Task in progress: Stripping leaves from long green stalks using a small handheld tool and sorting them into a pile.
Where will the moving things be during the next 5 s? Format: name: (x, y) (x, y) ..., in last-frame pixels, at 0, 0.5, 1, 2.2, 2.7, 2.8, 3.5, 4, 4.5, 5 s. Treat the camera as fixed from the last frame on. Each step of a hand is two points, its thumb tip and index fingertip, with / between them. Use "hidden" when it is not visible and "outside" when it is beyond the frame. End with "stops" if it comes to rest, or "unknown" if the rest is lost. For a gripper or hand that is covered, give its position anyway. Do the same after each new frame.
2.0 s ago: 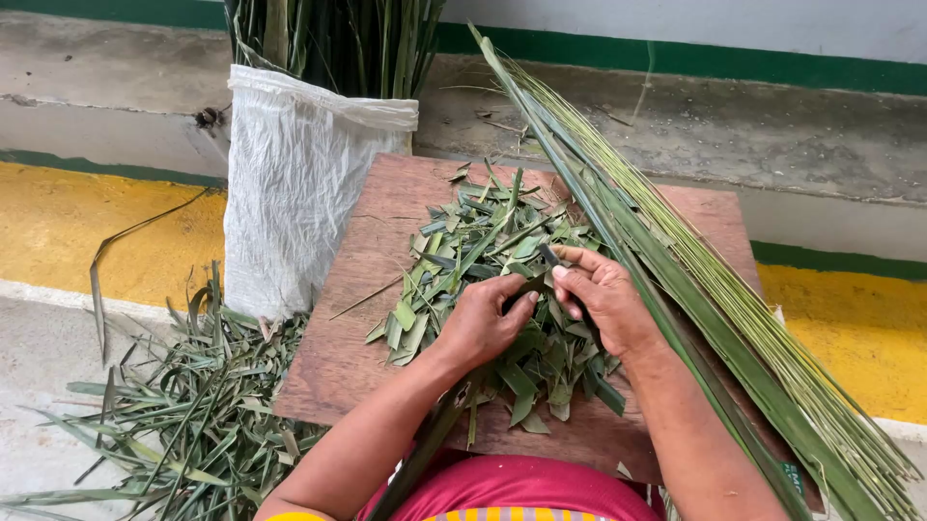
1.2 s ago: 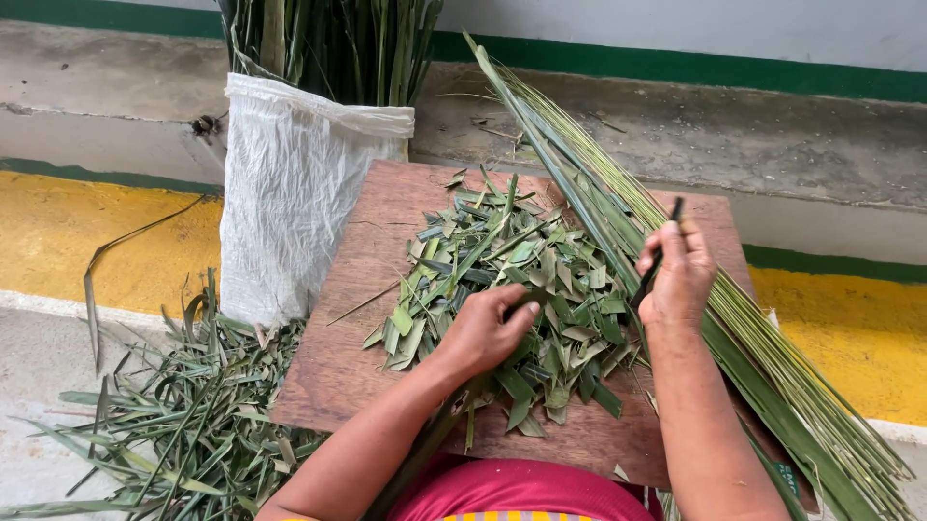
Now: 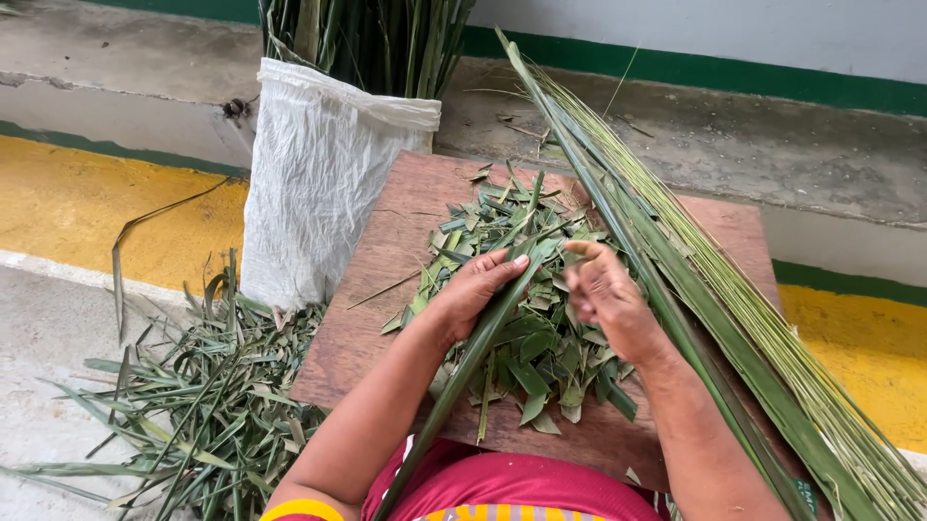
small dark knife: (604, 249) (565, 269) (564, 270) (568, 265) (547, 287) (539, 279) (547, 271) hidden hidden hidden
long green palm leaf: (469, 365) (474, 364) (477, 363) (475, 370) (457, 412) (454, 419) (431, 457) (434, 457) (446, 439) (454, 420)
left hand: (524, 260)/(531, 269) (538, 271)/(547, 267) (539, 273)/(545, 276) (546, 288)/(552, 273) (535, 292)/(539, 271) (535, 295)/(541, 266) (531, 295)/(532, 260) (540, 303)/(542, 266) (543, 299)/(548, 272) (542, 292)/(546, 264)
right hand: (586, 267)/(566, 253) (577, 272)/(566, 262) (571, 275)/(555, 257) (577, 274)/(562, 244) (550, 288)/(567, 250) (550, 289)/(566, 251) (556, 284)/(555, 259) (563, 275)/(563, 239) (592, 266)/(580, 245) (578, 274)/(587, 238)

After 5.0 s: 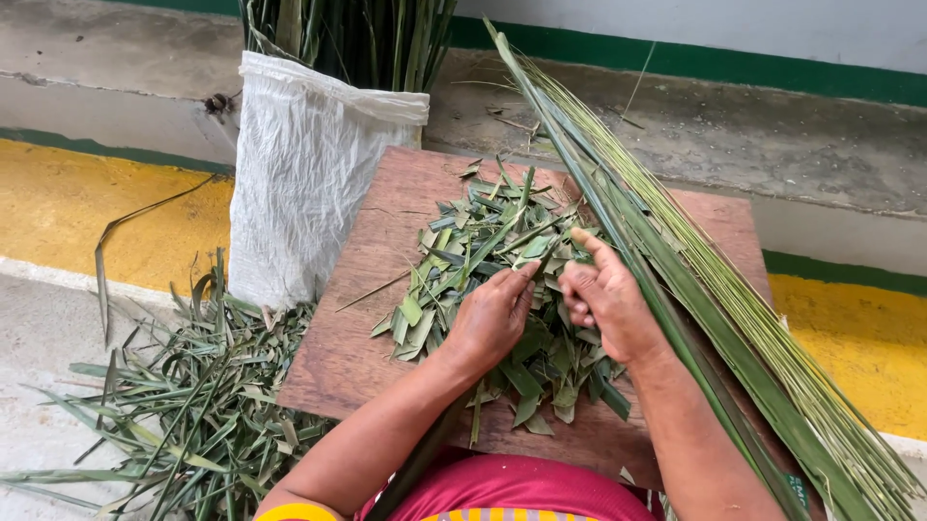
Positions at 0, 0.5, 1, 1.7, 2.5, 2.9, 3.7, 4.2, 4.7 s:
long green palm leaf: (445, 420) (432, 442) (430, 446) (464, 368) (473, 369) (468, 369) (438, 421) (424, 449) (426, 454)
left hand: (532, 289)/(536, 260) (528, 291)/(530, 264) (531, 298)/(538, 261) (515, 260)/(526, 268) (541, 292)/(544, 277) (541, 293)/(542, 275) (523, 282)/(529, 257) (520, 292)/(528, 258) (523, 296)/(532, 255)
right hand: (568, 269)/(577, 232) (541, 281)/(557, 239) (555, 269)/(554, 234) (545, 280)/(530, 258) (559, 269)/(565, 231) (594, 251)/(588, 221) (542, 281)/(555, 241) (541, 282)/(546, 252) (553, 271)/(551, 245)

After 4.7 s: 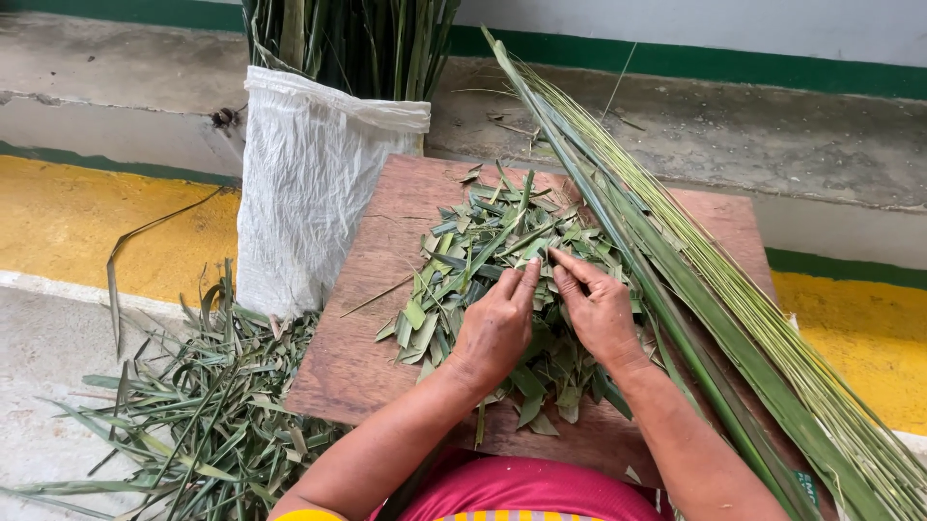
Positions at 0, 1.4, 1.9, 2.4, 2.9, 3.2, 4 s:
small dark knife: hidden hidden (527, 276) (547, 269) (568, 262) hidden hidden
long green palm leaf: (430, 456) (447, 420) (431, 446) (425, 458) (471, 369) (469, 368) (476, 374)
left hand: (524, 298)/(532, 257) (530, 282)/(531, 267) (525, 294)/(530, 267) (534, 298)/(539, 271) (519, 266)/(531, 272) (531, 272)/(534, 264) (542, 294)/(540, 290)
right hand: (553, 272)/(551, 248) (573, 267)/(578, 229) (537, 288)/(569, 230) (560, 267)/(562, 231) (576, 261)/(552, 244) (554, 275)/(545, 251) (607, 239)/(612, 215)

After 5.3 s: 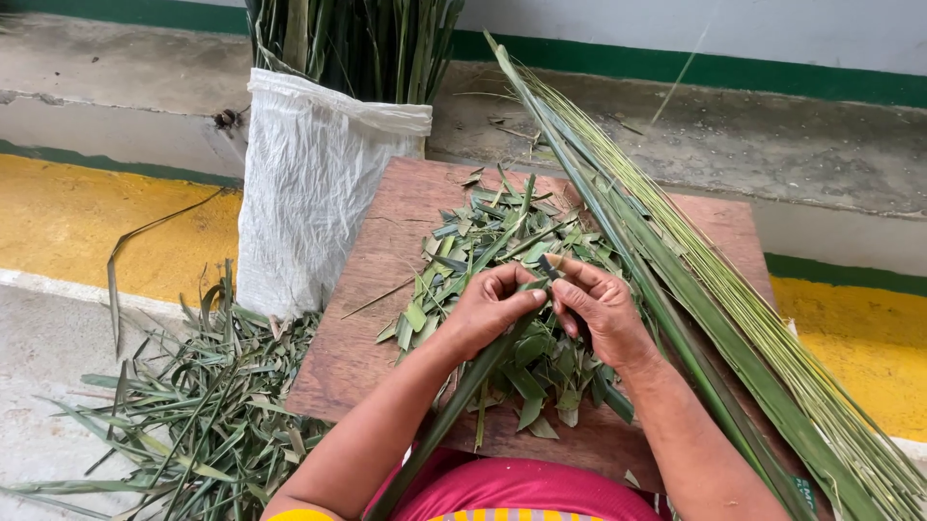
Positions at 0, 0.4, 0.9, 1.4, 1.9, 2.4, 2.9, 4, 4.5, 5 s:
small dark knife: (553, 274) (590, 254) (582, 261) (580, 259) (592, 251) (648, 237) (574, 256) (649, 255) (544, 271) (546, 280)
long green palm leaf: (472, 379) (471, 389) (468, 394) (467, 394) (472, 391) (470, 393) (460, 406) (463, 402) (471, 381) (472, 382)
left hand: (541, 297)/(538, 296) (546, 307)/(541, 305) (549, 299)/(548, 299) (547, 297)/(553, 289) (551, 302)/(563, 295) (547, 304)/(556, 302) (543, 304)/(546, 295) (545, 300)/(550, 293) (537, 283)/(542, 287) (538, 288)/(540, 292)
right hand: (561, 286)/(548, 258) (593, 263)/(584, 237) (586, 271)/(577, 244) (584, 272)/(576, 244) (598, 262)/(589, 239) (647, 239)/(644, 214) (582, 271)/(572, 256) (648, 236)/(647, 222) (555, 284)/(545, 261) (554, 291)/(542, 273)

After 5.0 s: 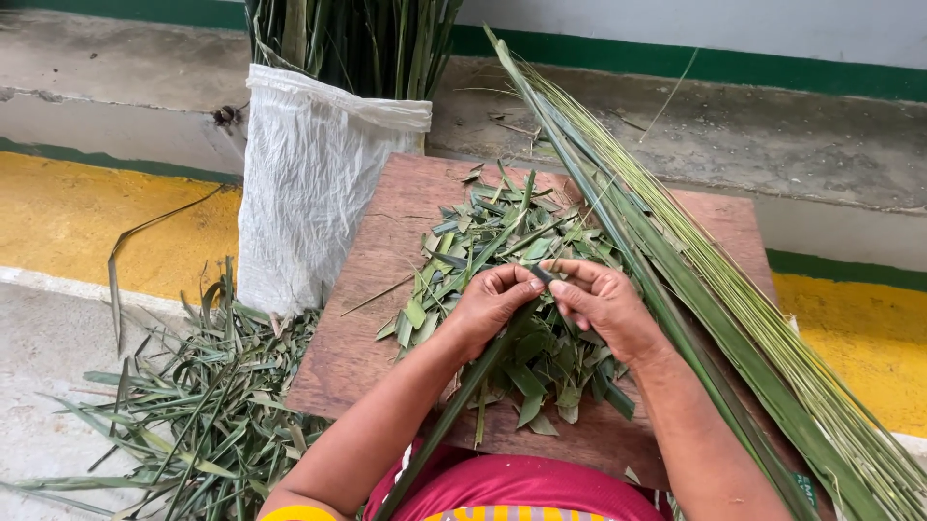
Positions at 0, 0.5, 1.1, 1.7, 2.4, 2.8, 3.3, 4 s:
small dark knife: (546, 276) (586, 248) (586, 243) (581, 248) (603, 240) (545, 271) (565, 263) (651, 233)
long green palm leaf: (472, 379) (470, 388) (459, 404) (475, 385) (469, 392) (461, 402) (474, 383) (478, 381)
left hand: (538, 285)/(540, 289) (546, 294)/(544, 298) (545, 299)/(544, 292) (551, 304)/(551, 300) (549, 304)/(542, 304) (538, 300)/(530, 294) (542, 294)/(541, 294) (548, 300)/(544, 301)
right hand: (555, 288)/(542, 270) (590, 260)/(580, 245) (591, 258)/(586, 242) (588, 258)/(578, 242) (607, 249)/(597, 236) (554, 282)/(545, 269) (570, 274)/(560, 246) (653, 230)/(646, 219)

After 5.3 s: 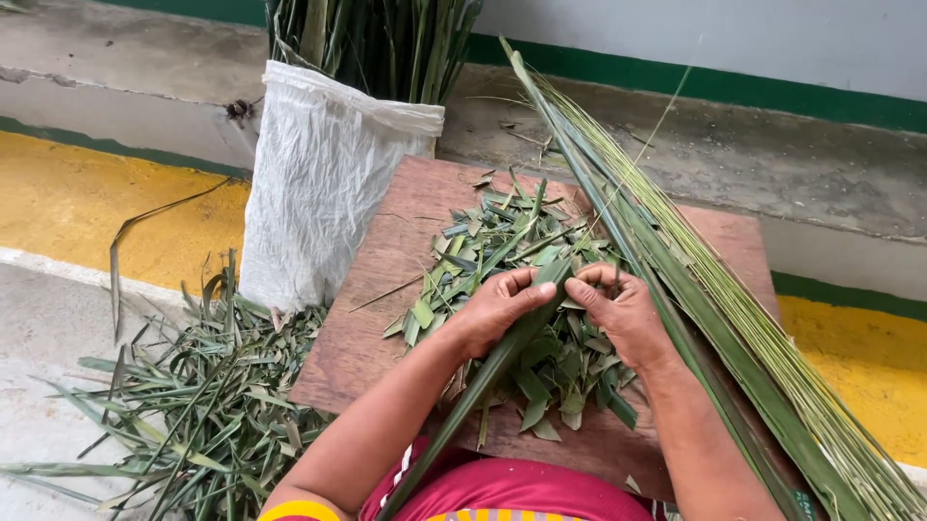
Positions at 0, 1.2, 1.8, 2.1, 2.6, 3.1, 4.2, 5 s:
small dark knife: (616, 278) hidden hidden hidden (577, 288) (564, 296) (602, 271) (604, 279)
long green palm leaf: (482, 376) (477, 379) (478, 375) (480, 373) (483, 371) (485, 369) (503, 371) (488, 364)
left hand: (551, 289)/(559, 286) (547, 283)/(542, 284) (544, 286)/(536, 265) (542, 287)/(542, 270) (542, 287)/(550, 280) (544, 287)/(549, 281) (560, 308)/(569, 306) (552, 292)/(549, 283)
right hand: (573, 288)/(571, 288) (553, 310)/(562, 273) (569, 296)/(579, 252) (583, 295)/(564, 267) (578, 298)/(561, 273) (568, 301)/(551, 284) (604, 281)/(591, 256) (612, 285)/(582, 253)

